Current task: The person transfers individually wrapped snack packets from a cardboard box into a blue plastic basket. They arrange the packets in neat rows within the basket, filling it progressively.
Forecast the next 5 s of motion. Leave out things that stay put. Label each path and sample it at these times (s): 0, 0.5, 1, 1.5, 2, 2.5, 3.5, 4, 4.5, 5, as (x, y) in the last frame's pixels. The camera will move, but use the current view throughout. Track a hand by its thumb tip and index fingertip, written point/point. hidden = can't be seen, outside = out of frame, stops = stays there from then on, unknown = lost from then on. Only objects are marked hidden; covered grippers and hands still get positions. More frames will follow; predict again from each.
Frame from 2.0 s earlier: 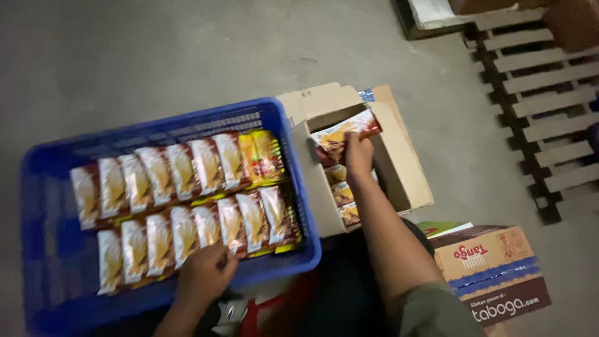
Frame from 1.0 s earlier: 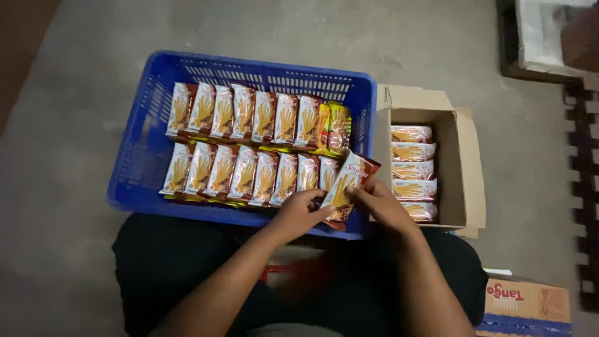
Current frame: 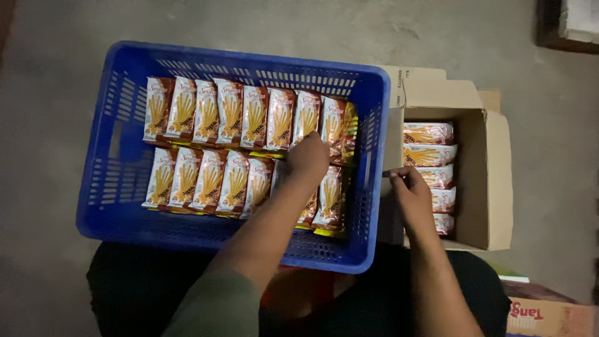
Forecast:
white and brown snack packet: (442, 200) (442, 200) (442, 200) (442, 200) (442, 200) (445, 210) (411, 261) (293, 297) (134, 183) (120, 188)
left hand: (329, 142)/(317, 145) (332, 152)/(335, 130) (333, 160)/(333, 138) (304, 242)/(308, 238) (309, 242)/(307, 245) (308, 241)/(306, 243) (318, 256)/(317, 248) (285, 270)/(284, 258) (155, 191)/(156, 200) (141, 209)/(142, 197)
right hand: (394, 176)/(390, 174) (395, 174)/(389, 175) (393, 176)/(388, 174) (425, 177)/(421, 180) (439, 202)/(436, 204) (430, 194)/(447, 213) (413, 216)/(413, 207) (330, 235)/(332, 228) (326, 238)/(327, 231) (326, 236)/(321, 231)

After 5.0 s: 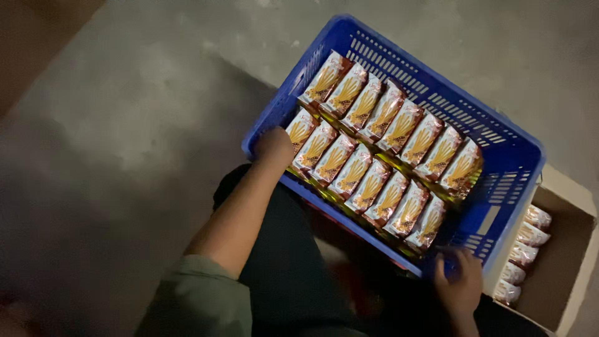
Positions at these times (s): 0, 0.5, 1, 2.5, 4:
white and brown snack packet: (522, 255) (522, 255) (522, 255) (518, 252) (487, 264)
left hand: (280, 154)/(280, 143) (302, 158)/(307, 137) (306, 153)/(311, 135) (398, 227)/(387, 227) (401, 232)/(395, 221)
right hand: (440, 257)/(437, 251) (443, 256)/(439, 252) (440, 256)/(437, 251) (545, 275)/(546, 253) (492, 299)/(514, 285)

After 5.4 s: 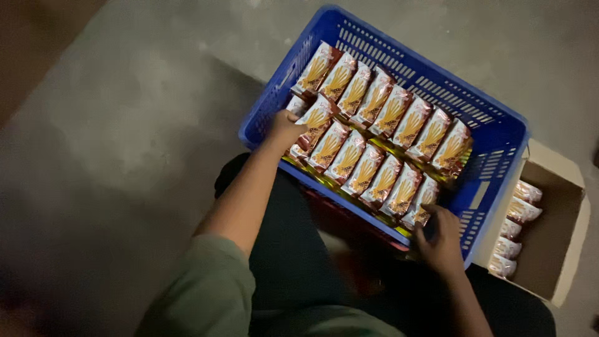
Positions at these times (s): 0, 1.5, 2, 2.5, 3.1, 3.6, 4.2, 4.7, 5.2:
white and brown snack packet: (523, 212) (523, 212) (523, 212) (523, 212) (523, 212) (516, 203) (574, 213) (516, 232) (419, 226)
left hand: (303, 125)/(295, 116) (300, 152)/(313, 124) (356, 173)/(354, 170) (380, 193)/(369, 192) (381, 188)/(366, 201) (362, 184)/(359, 193) (386, 186)/(373, 201) (396, 199)/(401, 183) (399, 231)/(418, 210)
right hand: (417, 226)/(424, 210) (417, 223)/(413, 216) (410, 225)/(410, 216) (516, 231)/(514, 223) (512, 227)/(535, 200) (523, 220)/(532, 204) (550, 238)/(561, 241) (505, 265)/(521, 260) (435, 256)/(442, 223)

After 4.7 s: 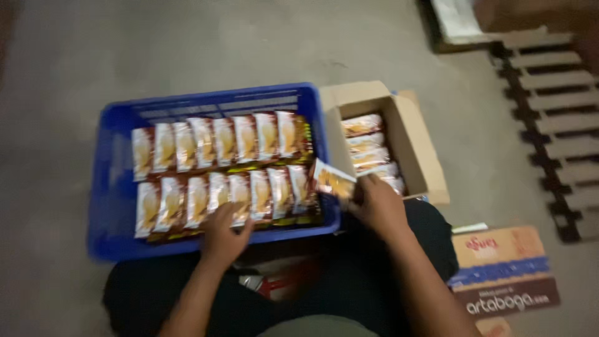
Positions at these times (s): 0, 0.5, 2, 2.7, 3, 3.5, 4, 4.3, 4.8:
white and brown snack packet: (334, 182) (272, 229) (202, 201) (192, 202) (193, 200) (193, 207) stops
left hand: (250, 219)/(243, 205) (261, 246)/(262, 218) (206, 229)/(191, 215) (184, 234)/(181, 200) (183, 236)/(184, 198) (231, 230)/(236, 223) (246, 227)/(243, 228) (243, 226)/(245, 230) unknown
right hand: (350, 209)/(359, 196) (303, 242)/(296, 210) (307, 224)/(301, 221) (304, 225)/(299, 220) (300, 226)/(295, 223) (301, 227)/(301, 216) (321, 197)/(319, 190) (367, 152)/(362, 145) (365, 137)/(368, 120)

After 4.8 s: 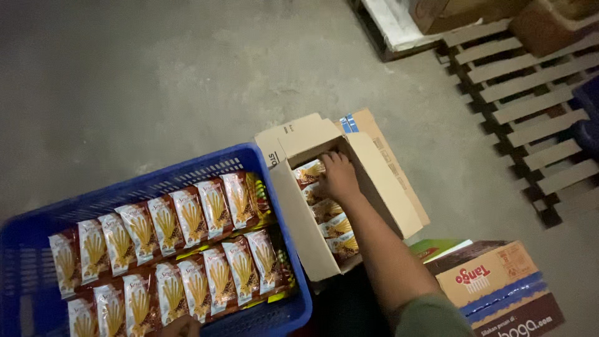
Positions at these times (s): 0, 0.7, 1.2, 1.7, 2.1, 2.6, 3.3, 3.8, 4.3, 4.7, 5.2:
white and brown snack packet: (310, 171) (311, 175) (319, 175) (260, 288) outside (205, 332) (164, 298) (167, 297) (174, 289) (170, 285) (166, 289)
right hand: (323, 178)/(321, 159) (333, 179)/(328, 174) (338, 191)/(342, 183) (286, 310)/(283, 283) outside/(250, 329) outside/(224, 336) (263, 322)/(255, 314) stops

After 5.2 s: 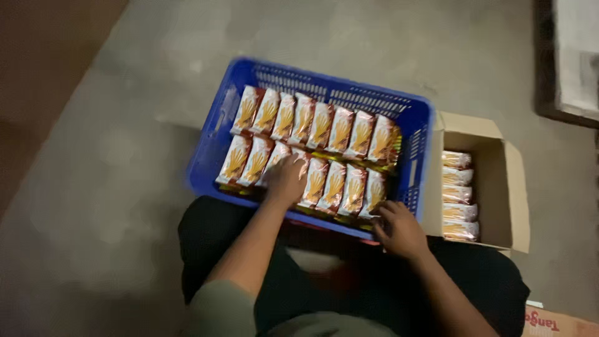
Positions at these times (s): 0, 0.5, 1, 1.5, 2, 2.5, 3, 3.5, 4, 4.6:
white and brown snack packet: (459, 213) (459, 213) (459, 213) (445, 206) (441, 206) (447, 203) (442, 200) (466, 185) (407, 199) (344, 201)
left hand: (303, 175)/(304, 165) (328, 200)/(327, 198) (328, 193)/(326, 196) (323, 190)/(323, 196) (323, 189)/(322, 194) (324, 189)/(322, 194) (323, 189)/(320, 194) (324, 190)/(322, 193) (337, 205)/(339, 190) (329, 216)/(332, 187)
right hand: (375, 223)/(372, 215) (379, 220)/(381, 217) (464, 207)/(460, 194) (460, 223)/(448, 215) (463, 226)/(454, 224) (470, 223)/(452, 220) (453, 212)/(456, 195) (474, 209)/(482, 200) (418, 232)/(431, 208) (363, 222)/(357, 188)

